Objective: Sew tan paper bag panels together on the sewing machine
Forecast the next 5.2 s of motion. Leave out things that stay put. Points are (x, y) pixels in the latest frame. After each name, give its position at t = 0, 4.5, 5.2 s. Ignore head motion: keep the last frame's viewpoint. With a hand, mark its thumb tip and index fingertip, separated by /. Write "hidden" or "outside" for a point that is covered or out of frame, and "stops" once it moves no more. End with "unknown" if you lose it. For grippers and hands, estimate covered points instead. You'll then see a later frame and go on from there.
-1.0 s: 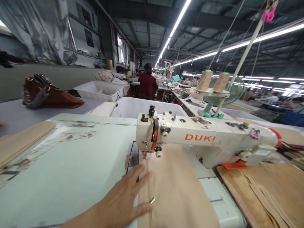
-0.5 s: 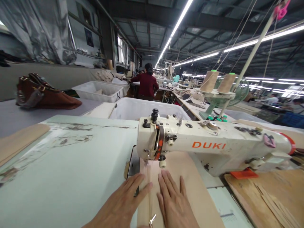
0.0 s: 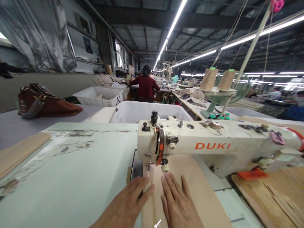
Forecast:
tan panel with sewn-in zipper: (173, 196) (174, 204) (174, 185)
left hand: (142, 212)/(153, 190) outside/(154, 206) (143, 218)/(153, 188)

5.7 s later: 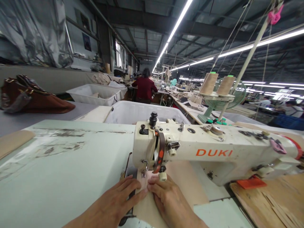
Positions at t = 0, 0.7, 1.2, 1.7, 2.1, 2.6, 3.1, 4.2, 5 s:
tan panel with sewn-in zipper: (171, 189) (168, 185) (168, 184) (169, 207) outside (183, 205) (179, 193) (176, 198) outside
left hand: outside/(150, 190) (137, 223)/(149, 180) (137, 219)/(149, 181) (135, 201)/(142, 182) (135, 215)/(144, 185) (136, 227)/(142, 182) (136, 221)/(146, 181) (137, 227)/(146, 182) outside
right hand: (154, 190)/(144, 191) (157, 185)/(145, 182) (159, 185)/(150, 183) (182, 180)/(180, 177) (156, 206)/(154, 184) (151, 199)/(145, 180) (151, 197)/(144, 179) (151, 192)/(144, 179) outside/(164, 208)

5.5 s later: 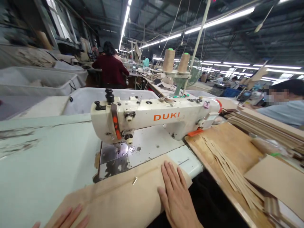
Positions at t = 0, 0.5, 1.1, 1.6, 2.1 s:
tan panel with sewn-in zipper: (126, 199) (95, 220) outside outside outside
right hand: (159, 187)/(162, 167) (141, 212)/(136, 194) (153, 183)/(144, 199) (139, 224)/outside (143, 201)/outside

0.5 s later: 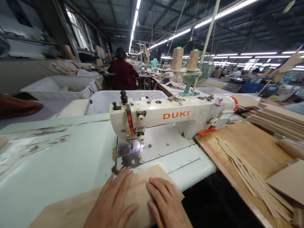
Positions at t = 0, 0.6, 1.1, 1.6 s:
tan panel with sewn-in zipper: (116, 203) (99, 223) outside outside
left hand: (135, 199)/(133, 174) (134, 200)/(139, 200) unknown
right hand: (154, 202)/(149, 186) (165, 176)/(157, 190) (153, 209)/(155, 223) (155, 191)/(161, 219)

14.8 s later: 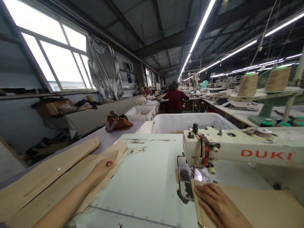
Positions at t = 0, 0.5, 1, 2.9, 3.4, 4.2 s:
tan panel with zipper along edge: (247, 208) outside outside (258, 209) outside (267, 222)
tan panel with slot: hidden (157, 194) (159, 194) (162, 181) (167, 202) (174, 196)
right hand: (200, 204)/(193, 190) (200, 196)/(198, 198) (198, 196)/(200, 199) (202, 201)/(197, 193) (205, 199)/(195, 192) (210, 216)/(198, 206)

